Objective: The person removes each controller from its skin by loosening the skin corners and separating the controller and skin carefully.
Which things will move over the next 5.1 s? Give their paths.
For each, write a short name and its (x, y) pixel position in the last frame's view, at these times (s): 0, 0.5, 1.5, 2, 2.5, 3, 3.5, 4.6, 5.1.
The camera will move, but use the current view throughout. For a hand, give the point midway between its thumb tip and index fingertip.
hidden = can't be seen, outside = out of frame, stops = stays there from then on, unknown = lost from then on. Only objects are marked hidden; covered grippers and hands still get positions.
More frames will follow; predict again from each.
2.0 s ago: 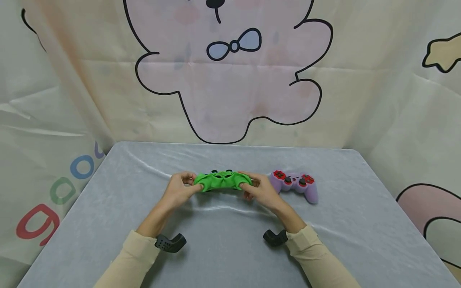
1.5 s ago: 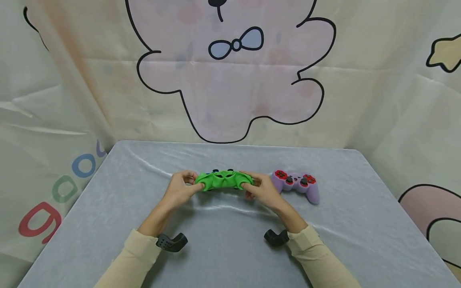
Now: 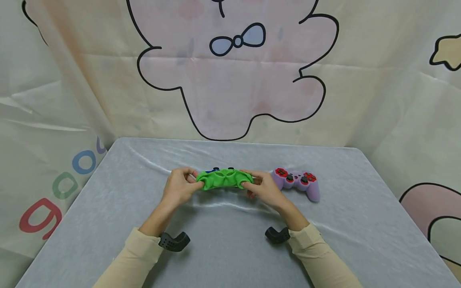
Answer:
green silicone controller skin: (224, 178) (224, 176) (225, 178) (225, 179) (225, 179) (226, 180) (226, 180) (234, 182) (236, 184)
left hand: (202, 181) (207, 174) (208, 174) (209, 176) (209, 178) (210, 179) (210, 179) (205, 175) (203, 175)

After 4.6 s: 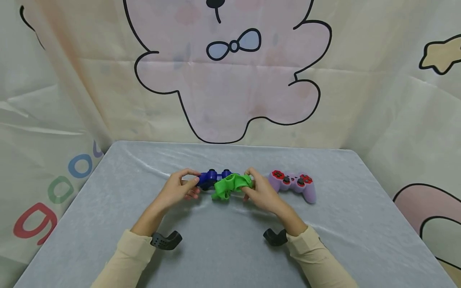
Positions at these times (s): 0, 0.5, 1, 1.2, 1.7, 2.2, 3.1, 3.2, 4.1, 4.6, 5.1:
green silicone controller skin: (232, 185) (233, 186) (235, 188) (237, 190) (238, 183) (238, 181) (235, 180) (234, 179) (224, 173) (222, 177) (222, 177)
dark blue game controller: (219, 177) (218, 178) (219, 181) (219, 184) (221, 194) stops
left hand: (202, 178) (200, 178) (201, 183) (201, 187) (202, 197) (203, 202) (228, 189) (225, 189) (208, 170) (206, 172) (201, 174)
right hand: (244, 184) (246, 187) (247, 189) (248, 188) (248, 181) (248, 180) (245, 175) (247, 174) stops

